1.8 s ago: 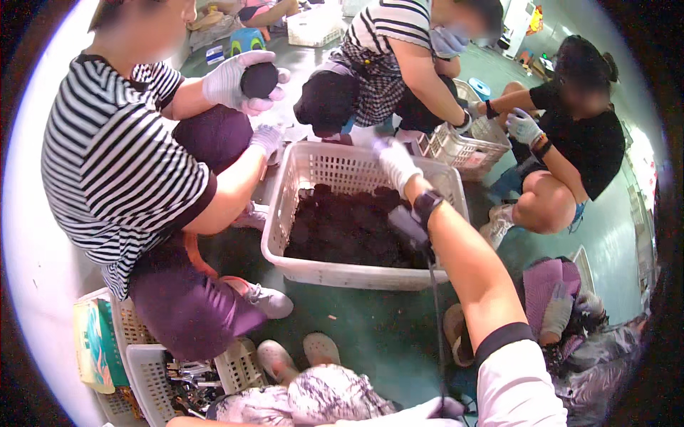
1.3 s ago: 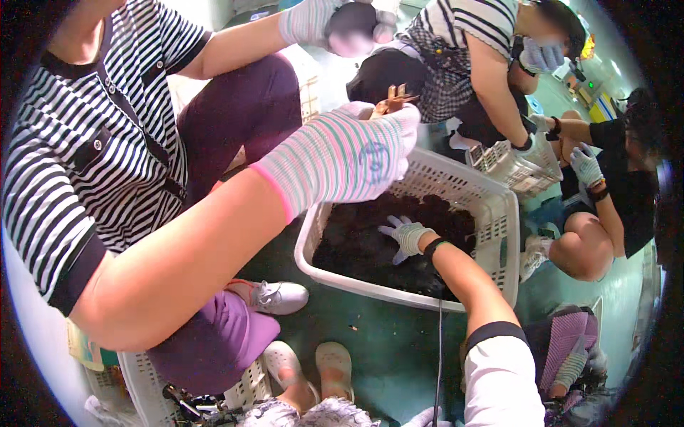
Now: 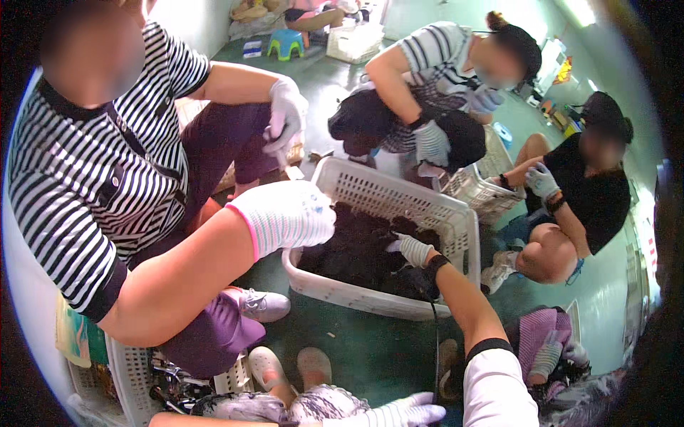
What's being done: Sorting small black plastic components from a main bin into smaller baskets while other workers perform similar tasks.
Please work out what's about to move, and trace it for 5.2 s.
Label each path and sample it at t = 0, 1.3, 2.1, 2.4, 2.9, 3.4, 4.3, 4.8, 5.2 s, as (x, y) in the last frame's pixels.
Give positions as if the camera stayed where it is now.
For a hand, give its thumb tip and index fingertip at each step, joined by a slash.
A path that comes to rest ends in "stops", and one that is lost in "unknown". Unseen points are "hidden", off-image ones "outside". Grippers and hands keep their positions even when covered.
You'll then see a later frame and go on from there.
stack of black round lenses: hidden outside outside outside outside outside outside outside (376, 416)
left hand: (440, 413)/(432, 398) outside/(418, 404) outside/(389, 398) (351, 404)/(382, 382) (350, 398)/(376, 377) outside/(384, 405) outside/(385, 392) outside/(381, 414) outside/(391, 402)
right hand: (400, 254)/(386, 251) (401, 424)/outside outside outside outside outside outside outside/(407, 418) (384, 413)/(397, 391)

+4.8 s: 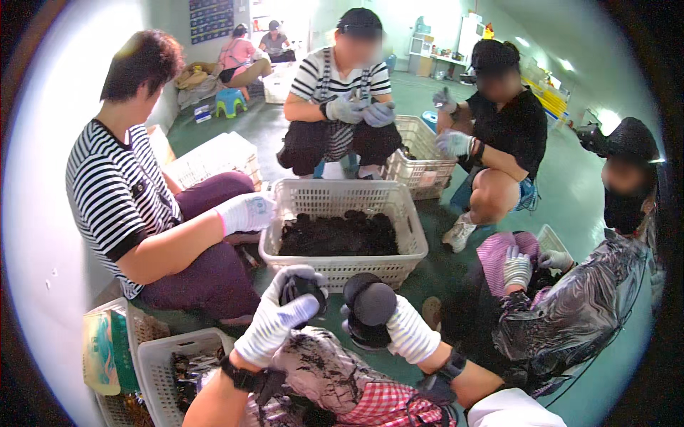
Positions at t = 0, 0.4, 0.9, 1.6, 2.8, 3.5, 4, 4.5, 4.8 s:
stack of black round lenses: (347, 305) (326, 297) (341, 314) (335, 323) (294, 298) (284, 264) (289, 271) (290, 264) (252, 286)
left hand: (317, 297)/(318, 277) (346, 312)/(333, 282) (330, 312)/(329, 273) (338, 333)/(336, 285) (298, 271)/(306, 254) (249, 219)/(270, 198) (242, 222)/(268, 201) (241, 217)/(271, 203) (209, 251)/(248, 242)
right hand: (370, 300)/(353, 296) (335, 299)/(336, 274) (364, 308)/(341, 328) (345, 302)/(333, 340) (296, 268)/(285, 230) (367, 378)/(359, 375) (354, 384)/(348, 383) (340, 395)/(335, 396) (358, 374)/(352, 374)

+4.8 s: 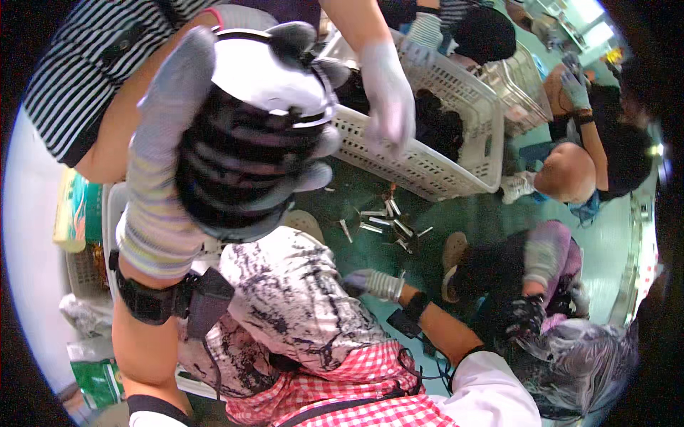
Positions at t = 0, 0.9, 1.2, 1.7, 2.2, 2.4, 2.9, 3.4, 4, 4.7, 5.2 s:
stack of black round lenses: (256, 139) (285, 162) (294, 187) (311, 216) (316, 234) (312, 236) (329, 263) (350, 241) outside (176, 278) (150, 286)
metal spring clip: hidden (379, 220) (406, 224) (413, 290) (393, 291) (382, 294) (396, 299) (415, 286) (258, 273) (181, 258) hidden
left hand: (170, 29)/(285, 47) (272, 212)/(324, 97) (286, 278)/(343, 111) (317, 321)/(377, 161) (322, 310)/(390, 197) (324, 309)/(391, 205) (330, 316)/(392, 240) (354, 302)/(406, 180) outside (187, 303)/(178, 271) (209, 279)/(213, 264)
right hand: (348, 284)/(340, 279) (359, 238)/(362, 231) (433, 228)/(423, 223) (499, 349)/(402, 303) (473, 340)/(392, 311) (423, 332)/(386, 319) (371, 288)/(357, 291) (431, 264)/(397, 278) (580, 400)/(462, 59) (306, 279)/(305, 224) (307, 300)/(297, 275)

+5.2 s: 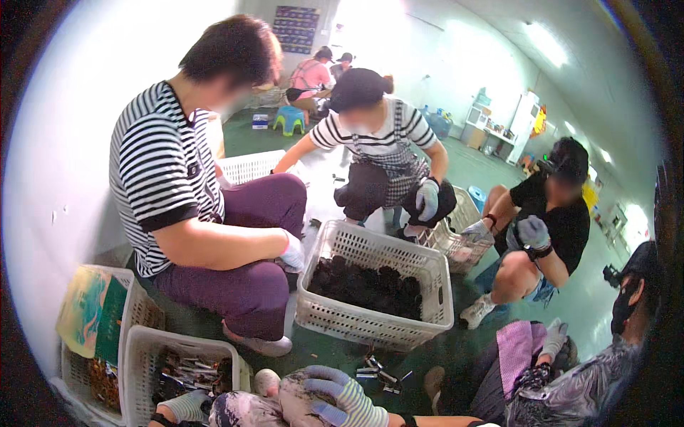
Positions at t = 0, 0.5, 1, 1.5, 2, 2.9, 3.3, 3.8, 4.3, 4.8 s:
stack of black round lenses: (177, 398) (161, 382) (303, 334) (322, 335) (322, 317) (336, 334) (336, 369) (333, 392) (348, 369) outside
metal spring clip: hidden hidden hidden hidden (354, 353) (370, 381) (371, 405) (374, 418) (434, 380) (276, 397)
left hand: (215, 415)/(219, 404) (128, 358)/(154, 331) (278, 296)/(312, 306) (311, 302)/(330, 313) (320, 283)/(340, 298) (346, 371)/(355, 323) (342, 407)/(364, 356) outside/(362, 379) (364, 398)/(376, 362) outside/(299, 421)
right hand: (313, 405)/(307, 387) (353, 362)/(336, 360) (329, 383)/(329, 378) (331, 379)/(331, 376) (361, 357)/(353, 355) (409, 371)/(368, 389) (382, 402)/(362, 415) (355, 403)/(350, 421) (463, 370)/(445, 357) (331, 409)/(292, 354)

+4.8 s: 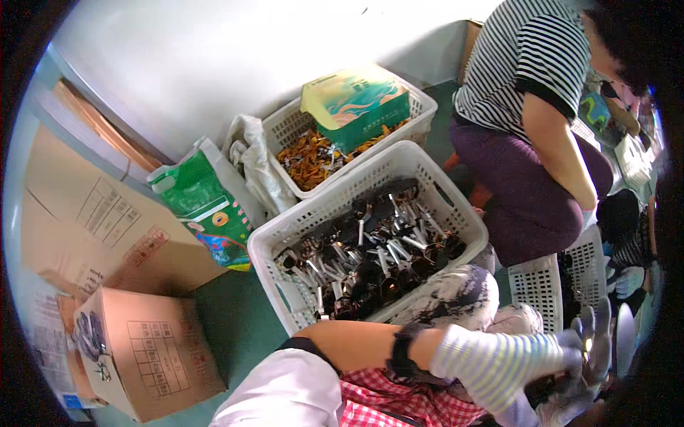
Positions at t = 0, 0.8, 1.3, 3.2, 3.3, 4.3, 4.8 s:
stack of black round lenses: (556, 379) hidden hidden (559, 309) (561, 313) (569, 337) (581, 301)
metal spring clip: (588, 352) (329, 308) (328, 318) hidden hidden hidden hidden
left hand: outside/(584, 380) (301, 310)/(322, 292) (308, 311)/(320, 314) (579, 277)/(560, 289) unknown
right hand: (598, 386)/(609, 332) (538, 346)/(552, 322) (537, 347)/(549, 325) (460, 311)/(459, 306) (463, 311)/(460, 310) (547, 376)/(567, 359) (563, 360)/(575, 350)

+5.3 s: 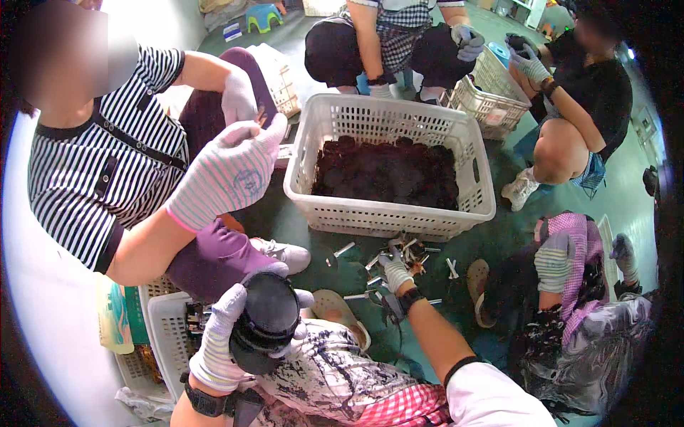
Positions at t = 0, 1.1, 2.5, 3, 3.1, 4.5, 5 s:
stack of black round lenses: (264, 320) (220, 347) (259, 349) (259, 366) (262, 368) outside (163, 410)
metal spring clip: hidden (353, 369) (338, 371) (331, 387) (334, 384) outside (135, 396)
left hand: (216, 286)/(263, 275) (180, 346)/(235, 275) (264, 380)/(280, 283) (280, 404)/(282, 322) (282, 406)/(282, 326) outside (158, 405)/(158, 392)
right hand: (378, 257)/(370, 248) (375, 401)/(337, 369) (400, 389)/(340, 379) (336, 384)/(318, 381) (317, 380)/(316, 385) outside/(307, 407) (288, 397)/(277, 361)

